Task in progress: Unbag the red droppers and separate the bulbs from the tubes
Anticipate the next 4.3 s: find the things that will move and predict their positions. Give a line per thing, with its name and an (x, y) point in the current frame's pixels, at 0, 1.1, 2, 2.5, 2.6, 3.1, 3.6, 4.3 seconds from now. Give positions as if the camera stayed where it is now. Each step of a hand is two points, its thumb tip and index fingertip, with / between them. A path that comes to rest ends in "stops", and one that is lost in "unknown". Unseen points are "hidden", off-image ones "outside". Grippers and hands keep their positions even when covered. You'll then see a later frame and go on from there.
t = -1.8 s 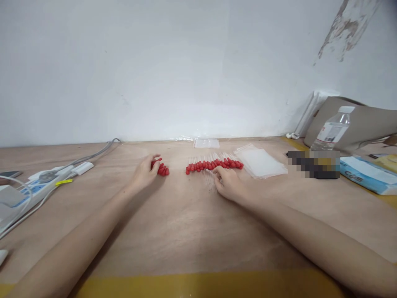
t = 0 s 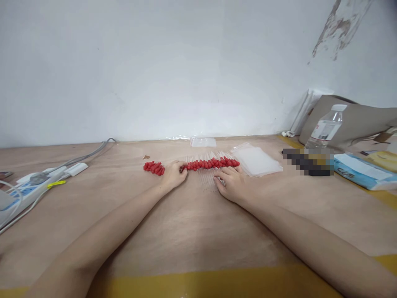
red rubber dropper bulb: (184, 167) (185, 189) (192, 191) (189, 196) (187, 196) (135, 166) (140, 172) hidden
clear glass dropper tube: (187, 159) (202, 188) (204, 191) (202, 195) (201, 195) (205, 171) (201, 175) hidden
left hand: (186, 169)/(189, 166) (178, 193)/(184, 187) (194, 191)/(191, 192) (190, 197)/(187, 201) (189, 198)/(186, 202) (139, 168)/(139, 162) (149, 172)/(144, 172) (176, 167)/(169, 166)
right hand: (217, 177)/(215, 178) (200, 187)/(199, 187) (201, 191)/(197, 192) (205, 195)/(197, 194) (206, 195)/(199, 193) (207, 177)/(201, 175) (199, 179)/(201, 181) (192, 180)/(200, 177)

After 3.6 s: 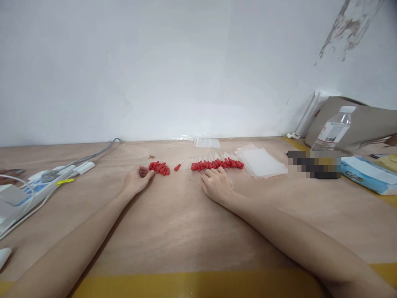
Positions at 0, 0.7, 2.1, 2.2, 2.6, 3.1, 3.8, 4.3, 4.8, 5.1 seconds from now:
red rubber dropper bulb: (177, 167) (177, 167) (199, 192) (198, 193) (195, 197) (142, 171) hidden hidden hidden hidden
clear glass dropper tube: (184, 160) hidden (210, 192) (210, 193) (208, 197) (214, 174) (200, 177) hidden hidden hidden
red rubber dropper bulb: hidden hidden hidden hidden hidden hidden hidden (189, 167) (190, 179) (195, 191)
clear glass dropper tube: hidden hidden hidden hidden hidden hidden hidden hidden (205, 173) (212, 190)
left hand: (154, 172)/(148, 171) (180, 167)/(173, 166) (201, 193)/(201, 194) (200, 193)/(199, 196) (193, 196)/(190, 200) (143, 171)/(145, 173) (157, 165)/(157, 165) (198, 169)/(190, 168) (186, 183)/(185, 180) (191, 193)/(192, 190)
right hand: (203, 179)/(204, 181) (197, 180)/(204, 178) (208, 195)/(203, 194) (209, 195)/(205, 195) (213, 196)/(208, 194) (219, 178)/(213, 172) (198, 183)/(200, 182) (191, 184)/(197, 179) (213, 179)/(213, 166) (209, 193)/(205, 187)

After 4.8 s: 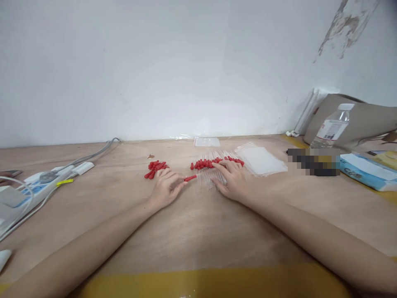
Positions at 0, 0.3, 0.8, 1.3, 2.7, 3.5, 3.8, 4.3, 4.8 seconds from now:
red rubber dropper bulb: (190, 178) (196, 190) (199, 189) (197, 195) (141, 168) hidden hidden hidden hidden
clear glass dropper tube: (205, 172) (212, 189) (211, 189) (209, 195) (196, 176) hidden hidden hidden hidden
red rubber dropper bulb: hidden hidden hidden hidden hidden (191, 164) (185, 179) (194, 187) (196, 190)
clear glass dropper tube: hidden hidden hidden hidden hidden (194, 157) (201, 177) (210, 188) (209, 191)
left hand: (186, 182)/(186, 179) (191, 192)/(193, 189) (202, 190)/(204, 189) (200, 195)/(201, 198) (146, 167)/(144, 166) (190, 164)/(187, 167) (182, 182)/(181, 179) (190, 190)/(193, 185) (199, 192)/(199, 192)
right hand: (213, 177)/(213, 165) (209, 192)/(205, 186) (209, 192)/(202, 187) (210, 196)/(205, 194) (184, 189)/(194, 186) (215, 184)/(214, 185) (212, 186)/(211, 165) (208, 192)/(199, 185) (208, 194)/(200, 190)

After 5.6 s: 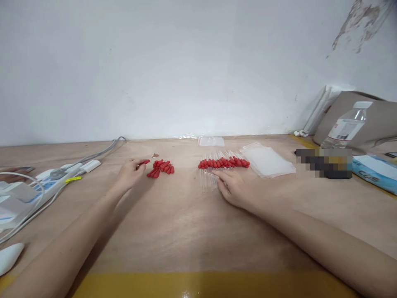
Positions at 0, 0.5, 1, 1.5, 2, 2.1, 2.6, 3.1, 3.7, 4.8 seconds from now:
clear glass dropper tube: (212, 174) (199, 176) hidden hidden hidden hidden hidden hidden hidden hidden
red rubber dropper bulb: hidden hidden hidden (198, 165) (190, 167) (192, 176) (200, 188) (197, 193) (145, 162) hidden
clear glass dropper tube: hidden hidden hidden hidden (200, 160) (206, 170) (213, 190) (210, 193) (211, 172) (197, 177)
left hand: (145, 165)/(149, 161) (155, 169)/(149, 166) (180, 169)/(178, 163) (199, 164)/(196, 168) (186, 172)/(187, 174) (187, 182)/(187, 184) (200, 191)/(205, 181) (201, 193)/(203, 192) (146, 161)/(150, 160) (170, 172)/(170, 170)
right hand: (219, 181)/(211, 173) (198, 179)/(197, 179) (187, 189)/(197, 183) (214, 184)/(214, 180) (219, 181)/(217, 164) (215, 185)/(212, 166) (210, 191)/(202, 183) (213, 194)/(204, 193) (218, 180)/(210, 173) (186, 188)/(196, 185)

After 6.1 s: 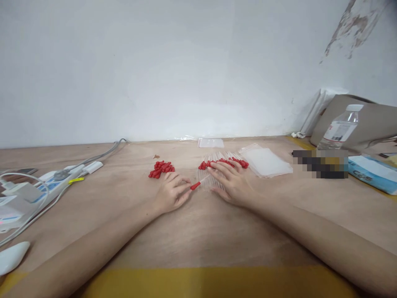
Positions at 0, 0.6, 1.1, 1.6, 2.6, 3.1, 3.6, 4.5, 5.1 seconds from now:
red rubber dropper bulb: (195, 186) (200, 191) (195, 192) (143, 162) hidden hidden hidden hidden hidden
clear glass dropper tube: (207, 177) (212, 191) (209, 192) (214, 174) (198, 177) hidden hidden hidden hidden
red rubber dropper bulb: hidden hidden hidden hidden hidden hidden (201, 165) (187, 178) (195, 185)
clear glass dropper tube: hidden hidden hidden hidden hidden hidden hidden (200, 169) (210, 188)
left hand: (189, 191)/(193, 187) (202, 195)/(207, 187) (192, 191)/(194, 192) (148, 164)/(149, 159) (167, 165)/(166, 165) (198, 163)/(196, 165) (200, 162)/(197, 167) (184, 179)/(184, 181) (194, 188)/(196, 182)
right hand: (213, 187)/(208, 170) (209, 194)/(204, 193) (217, 192)/(212, 192) (222, 180)/(215, 174) (190, 185)/(198, 185) (213, 179)/(214, 181) (218, 179)/(217, 181) (214, 183)/(212, 171) (205, 189)/(203, 185)

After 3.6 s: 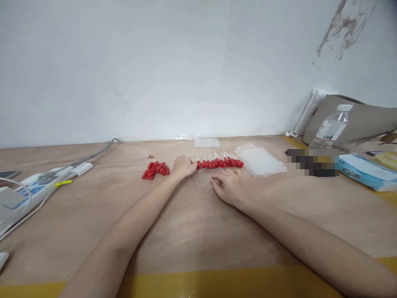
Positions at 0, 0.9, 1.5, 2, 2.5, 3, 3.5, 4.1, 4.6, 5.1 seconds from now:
red rubber dropper bulb: (197, 166) (182, 179) (190, 186) (192, 199) (162, 178) (153, 177) hidden hidden hidden hidden
clear glass dropper tube: hidden (194, 170) (205, 189) (204, 199) (217, 175) (189, 174) (186, 178) (188, 178) hidden hidden
left hand: (196, 162)/(192, 167) (178, 180)/(179, 182) (189, 189)/(191, 183) (191, 199)/(186, 203) (164, 181)/(166, 184) (154, 179)/(157, 175) (158, 181)/(159, 181) (160, 179)/(159, 173) (199, 167)/(200, 163) (187, 172)/(191, 166)
right hand: (214, 180)/(213, 182) (209, 184)/(207, 171) (200, 190)/(198, 186) (201, 199)/(202, 197) (221, 181)/(215, 174) (191, 177)/(189, 178) (178, 186)/(186, 185) (219, 185)/(220, 183) (222, 185)/(221, 184) (225, 183)/(222, 175)

